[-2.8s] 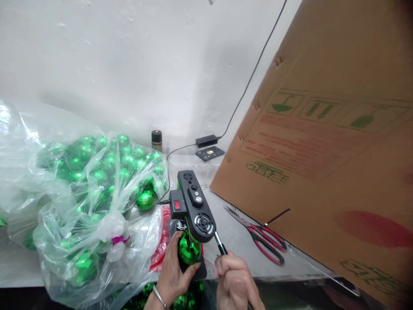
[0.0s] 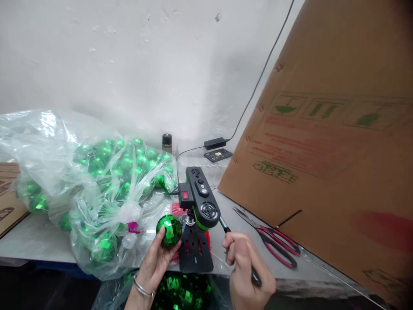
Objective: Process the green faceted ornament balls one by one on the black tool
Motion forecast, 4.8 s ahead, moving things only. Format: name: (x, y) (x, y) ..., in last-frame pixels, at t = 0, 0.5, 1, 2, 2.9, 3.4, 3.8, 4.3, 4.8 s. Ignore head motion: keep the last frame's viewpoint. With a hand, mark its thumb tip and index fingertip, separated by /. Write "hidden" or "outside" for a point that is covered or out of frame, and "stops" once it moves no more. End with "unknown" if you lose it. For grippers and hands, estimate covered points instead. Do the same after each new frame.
green faceted ornament ball: (168, 231) (191, 241) (193, 240) stops
metal press lever with black grip: (228, 232) (230, 229) (230, 230) (230, 230) (228, 237) (228, 237) (228, 238) (227, 239) (221, 244)
left hand: (161, 222)/(168, 223) (194, 249)/(182, 227) unknown
right hand: (238, 238)/(229, 266) (237, 235)/(227, 257) (236, 238)/(231, 260) (237, 240)/(229, 260) (238, 253)/(224, 274) (238, 253)/(225, 273) (236, 255)/(225, 273) (239, 256)/(226, 275) (230, 265)/(214, 276)

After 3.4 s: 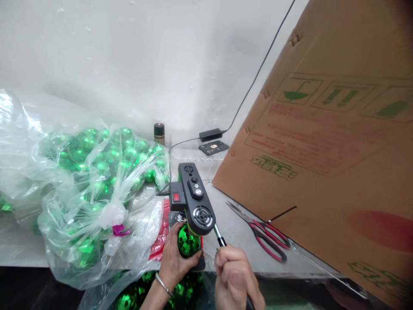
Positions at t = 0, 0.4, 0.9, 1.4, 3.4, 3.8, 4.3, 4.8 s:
green faceted ornament ball: hidden hidden hidden hidden hidden (180, 238) (184, 235) (168, 232)
metal press lever with black grip: (222, 243) (222, 242) (221, 244) (214, 246) (223, 235) stops
right hand: (234, 263)/(218, 283) (231, 264)/(217, 282) (234, 266)/(218, 283) (224, 272)/(206, 281) (236, 241)/(226, 276) (237, 248)/(228, 281) (235, 244)/(224, 273) (233, 244)/(222, 273)

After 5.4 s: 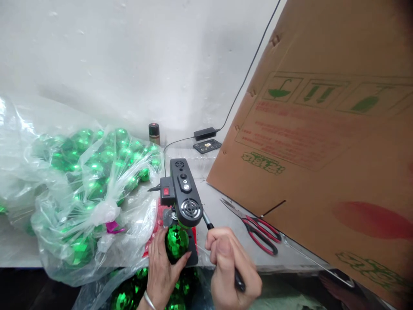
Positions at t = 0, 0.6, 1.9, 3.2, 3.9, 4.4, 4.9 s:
metal press lever with black grip: (211, 227) (211, 228) (211, 227) (209, 235) (209, 236) (209, 237) (206, 239)
left hand: (181, 245)/(166, 228) (181, 253)/(172, 228) (184, 245)/(174, 222) (187, 248)/(177, 223) stops
right hand: (219, 237)/(210, 266) (219, 238)/(210, 268) (219, 237)/(208, 264) (221, 254)/(205, 274) (219, 256)/(205, 276) (222, 256)/(205, 275) (217, 263)/(197, 274)

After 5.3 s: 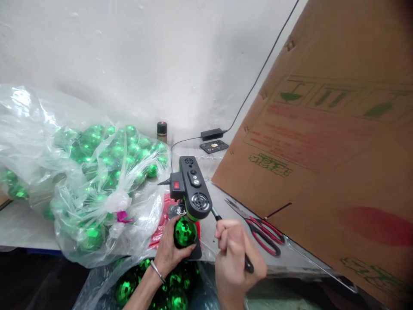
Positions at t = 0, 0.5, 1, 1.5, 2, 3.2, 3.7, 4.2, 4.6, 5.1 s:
green faceted ornament ball: hidden hidden hidden (158, 220) (160, 223) (180, 229) (185, 231) stops
right hand: (229, 228)/(218, 255) (224, 234)/(215, 261) (224, 239)/(214, 263) (224, 237)/(215, 261) (227, 228)/(216, 256) (225, 230)/(215, 253) (226, 231)/(216, 254) (224, 242)/(212, 264) stops

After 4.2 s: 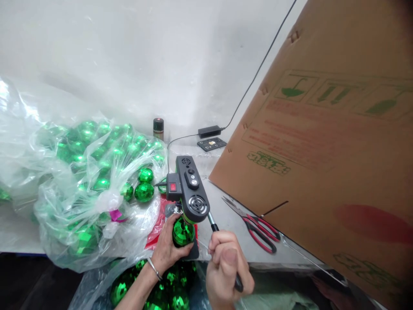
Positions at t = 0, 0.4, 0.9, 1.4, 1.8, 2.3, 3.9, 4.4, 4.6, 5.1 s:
green faceted ornament ball: (144, 192) (144, 192) (144, 192) (144, 192) (144, 192) (144, 192) (147, 193) (172, 228) (177, 229) (182, 230)
left hand: (188, 243)/(179, 216) (188, 242)/(179, 215) (189, 243)/(180, 216) (189, 243)/(181, 215) (188, 243)/(180, 216) (188, 242)/(181, 216) (147, 186)/(142, 185) (175, 232)/(164, 213) (180, 237)/(169, 214) (185, 240)/(175, 215)
right hand: (224, 246)/(211, 268) (227, 248)/(211, 270) (227, 247)/(211, 269) (228, 247)/(211, 270) (229, 247)/(208, 268) (229, 248)/(210, 270) (225, 235)/(214, 264) (229, 226)/(218, 256) (228, 228)/(217, 256) (228, 231)/(217, 259)

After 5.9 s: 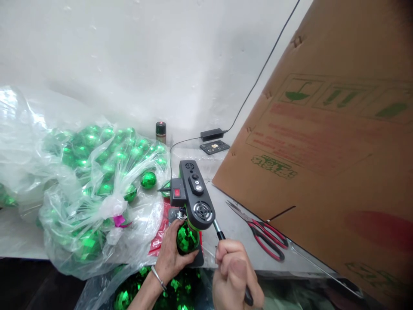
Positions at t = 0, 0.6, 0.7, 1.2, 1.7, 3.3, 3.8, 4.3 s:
green faceted ornament ball: (148, 180) (148, 180) (148, 180) (148, 180) (148, 180) (148, 178) (152, 226) (175, 234)
left hand: (191, 249)/(182, 221) (190, 248)/(182, 221) (191, 248)/(183, 221) (190, 248)/(184, 221) (190, 248)/(184, 222) (155, 181)/(153, 173) (144, 218)/(152, 216) (179, 237)/(165, 219)

